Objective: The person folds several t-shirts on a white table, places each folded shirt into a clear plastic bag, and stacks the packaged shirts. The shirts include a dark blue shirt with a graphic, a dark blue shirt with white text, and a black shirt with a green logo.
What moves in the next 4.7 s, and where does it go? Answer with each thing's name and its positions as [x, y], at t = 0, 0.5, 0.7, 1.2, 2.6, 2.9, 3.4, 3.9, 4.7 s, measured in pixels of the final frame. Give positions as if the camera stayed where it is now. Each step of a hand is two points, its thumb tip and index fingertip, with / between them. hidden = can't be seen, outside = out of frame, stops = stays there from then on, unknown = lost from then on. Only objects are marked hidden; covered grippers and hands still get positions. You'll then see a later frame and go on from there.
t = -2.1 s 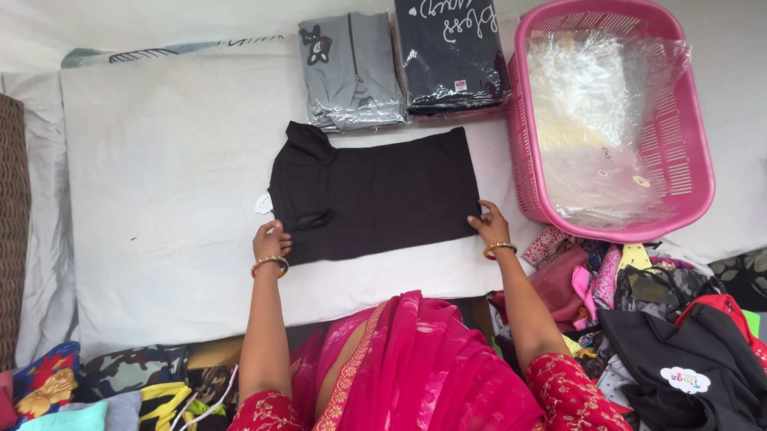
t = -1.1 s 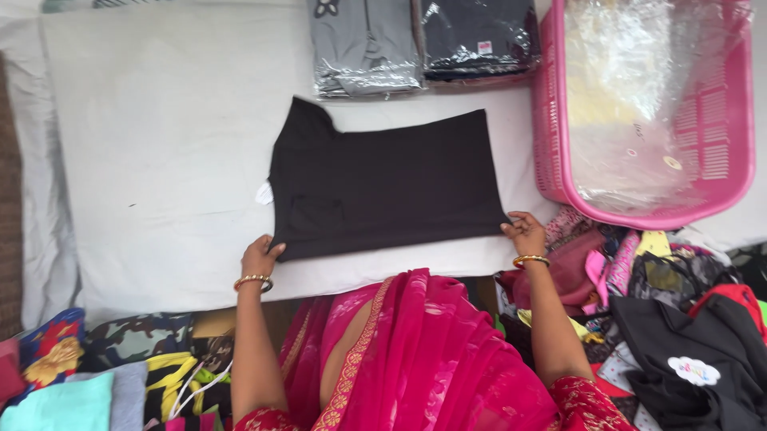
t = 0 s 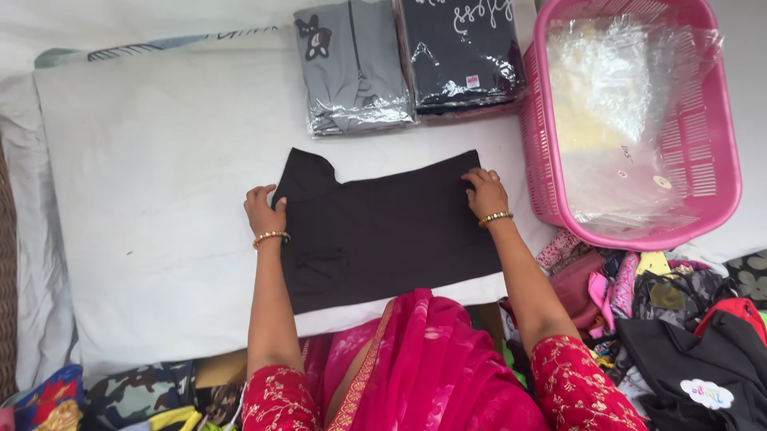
black t-shirt with green logo: [386, 236] [389, 235] [382, 245] [385, 253] [391, 251] [383, 245] [389, 237] [393, 246] [393, 248]
left hand: [287, 202]/[276, 188] [298, 190]/[286, 183] [290, 216]/[282, 206] [298, 267]/[296, 260] [288, 227]/[292, 203] [293, 266]/[305, 249] [275, 223]/[286, 207] [299, 269]/[312, 259] [278, 236]/[274, 232]
right hand: [470, 191]/[465, 177] [467, 171]/[463, 164] [477, 193]/[474, 191] [488, 228]/[482, 226] [495, 199]/[490, 196] [491, 210]/[484, 208] [486, 157]/[483, 154] [499, 211]/[492, 205] [486, 195]/[486, 188]

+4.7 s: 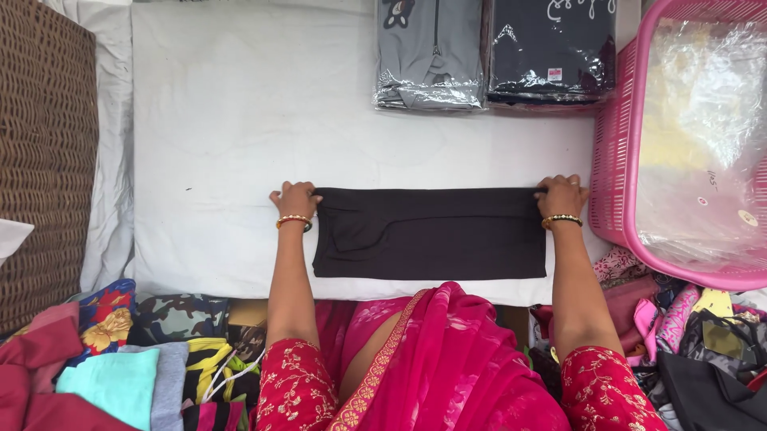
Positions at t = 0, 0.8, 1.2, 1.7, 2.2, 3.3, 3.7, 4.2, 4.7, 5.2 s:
black t-shirt with green logo: [429, 233] [421, 228] [416, 227] [420, 225] [416, 224] [378, 241] [376, 243] [365, 245] [362, 235] [359, 236]
left hand: [318, 200]/[315, 195] [381, 229]/[371, 200] [384, 232]/[376, 203] [419, 230]/[412, 203] [479, 239]/[486, 231] [360, 239]/[376, 233] [409, 260]/[385, 230] [355, 267]/[343, 231] [331, 272]/[303, 238] [323, 270]/[296, 245]
right hand: [536, 197]/[537, 190] [490, 211]/[500, 184] [536, 204]/[547, 193] [527, 203]/[540, 198] [525, 208]/[537, 207] [399, 240]/[397, 230] [389, 222]/[361, 219] [350, 212]/[340, 209] [330, 199]/[318, 190] [321, 198]/[306, 185]

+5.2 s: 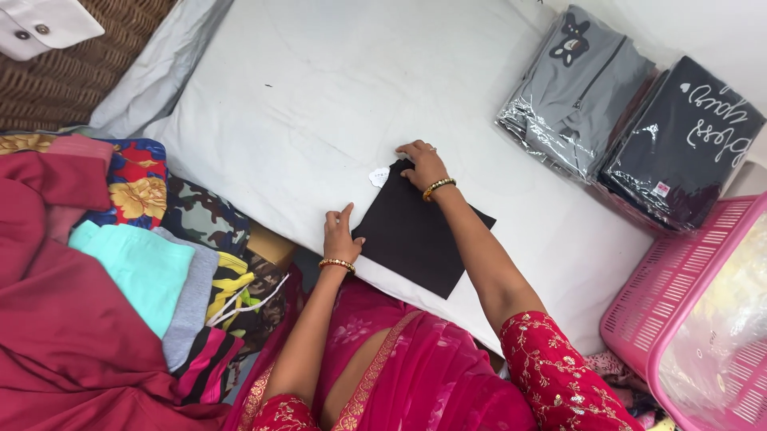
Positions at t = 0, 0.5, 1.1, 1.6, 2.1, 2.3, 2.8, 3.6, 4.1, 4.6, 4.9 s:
black t-shirt with green logo: [419, 230] [421, 215] [424, 209] [418, 202] stops
left hand: [361, 240]/[351, 202] [377, 227]/[372, 213] [380, 268]/[393, 258] [381, 241]/[378, 227] [390, 241]/[376, 223] [392, 246]/[380, 231] [387, 242]/[377, 243] [386, 239]/[380, 248] [381, 241]/[380, 247] [382, 241]/[372, 254] [382, 235]/[371, 245]
right hand: [405, 174]/[398, 152] [452, 170]/[453, 153] [487, 254]/[475, 248] [465, 232]/[473, 223] [462, 230]/[471, 235] [469, 225]/[473, 226] [467, 237]/[476, 232] [448, 258]/[451, 255] [440, 263]/[443, 263] [462, 235]/[470, 236] [467, 229]/[477, 222]

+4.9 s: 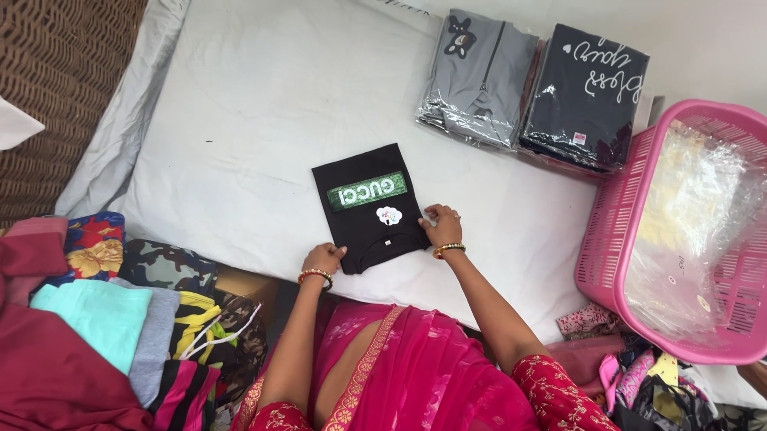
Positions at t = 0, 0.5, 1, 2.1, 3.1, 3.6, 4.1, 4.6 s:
black t-shirt with green logo: [370, 207] [376, 202] [371, 196] [363, 200] [364, 200] [363, 198] [368, 184] [376, 193]
left hand: [346, 248]/[338, 260] [327, 173]/[316, 170] [318, 165]/[311, 154] [345, 241]/[320, 231] [350, 238]/[338, 229] [352, 232]/[333, 215] [386, 218]/[373, 192] [355, 224]/[353, 207]
right hand: [420, 222]/[427, 213] [399, 151]/[404, 139] [394, 138]/[395, 126] [402, 212]/[415, 205] [394, 221]/[401, 179] [399, 223]/[390, 179] [367, 215]/[372, 181] [394, 213]/[382, 187]

